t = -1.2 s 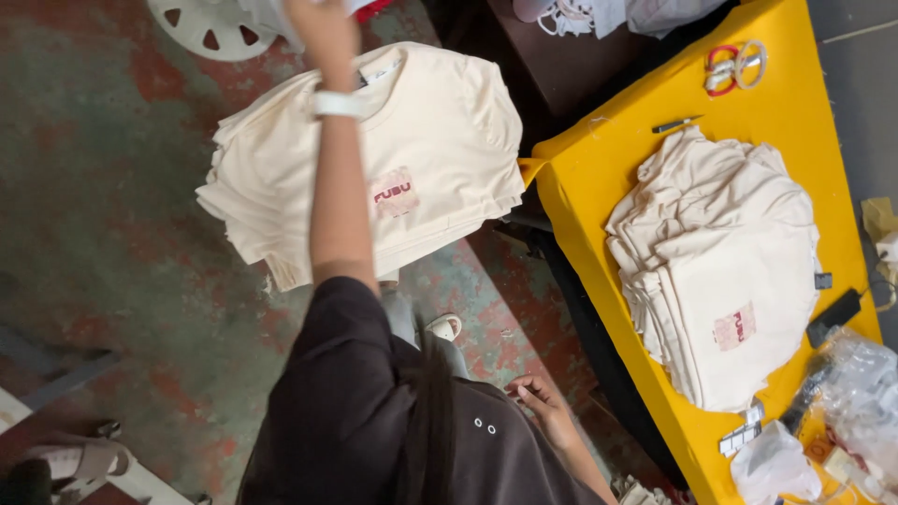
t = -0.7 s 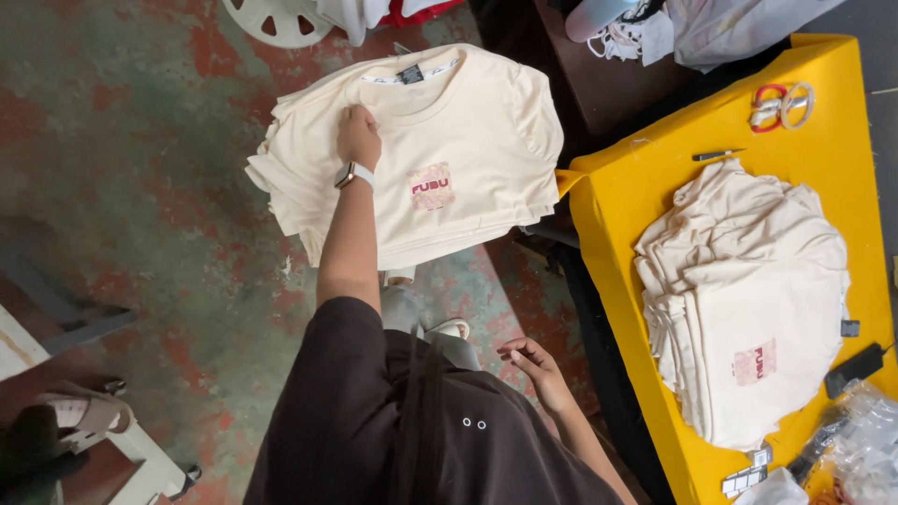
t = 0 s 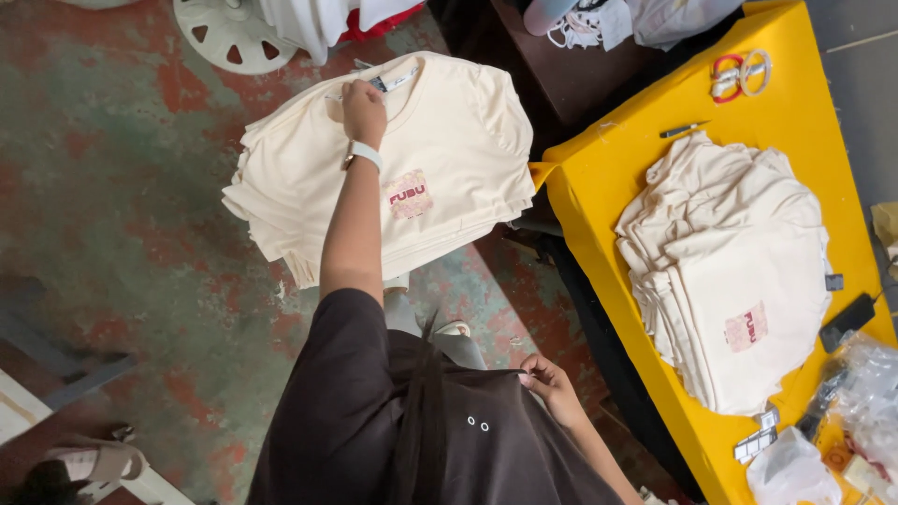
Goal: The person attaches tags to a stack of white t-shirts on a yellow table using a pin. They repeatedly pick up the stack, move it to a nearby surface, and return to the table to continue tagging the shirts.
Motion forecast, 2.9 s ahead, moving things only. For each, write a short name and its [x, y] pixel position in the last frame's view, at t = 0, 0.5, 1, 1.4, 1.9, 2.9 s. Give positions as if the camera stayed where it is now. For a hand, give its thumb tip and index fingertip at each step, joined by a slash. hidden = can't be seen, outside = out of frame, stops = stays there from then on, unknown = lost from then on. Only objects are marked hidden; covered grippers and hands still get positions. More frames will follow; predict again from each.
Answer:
small black thread snips: [681, 130] [681, 130] [668, 101] [380, 134] [370, 111] [368, 109]
left hand: [369, 97]/[378, 96] [630, 133]/[605, 141] [640, 111]/[649, 101] [387, 138]/[378, 140] [372, 120]/[363, 116] [367, 119]/[362, 112]
right hand: [517, 375]/[521, 378] [537, 367]/[531, 374] [618, 326]/[611, 330] [584, 286]/[575, 290] [522, 280]/[516, 283] [525, 288]/[520, 290]

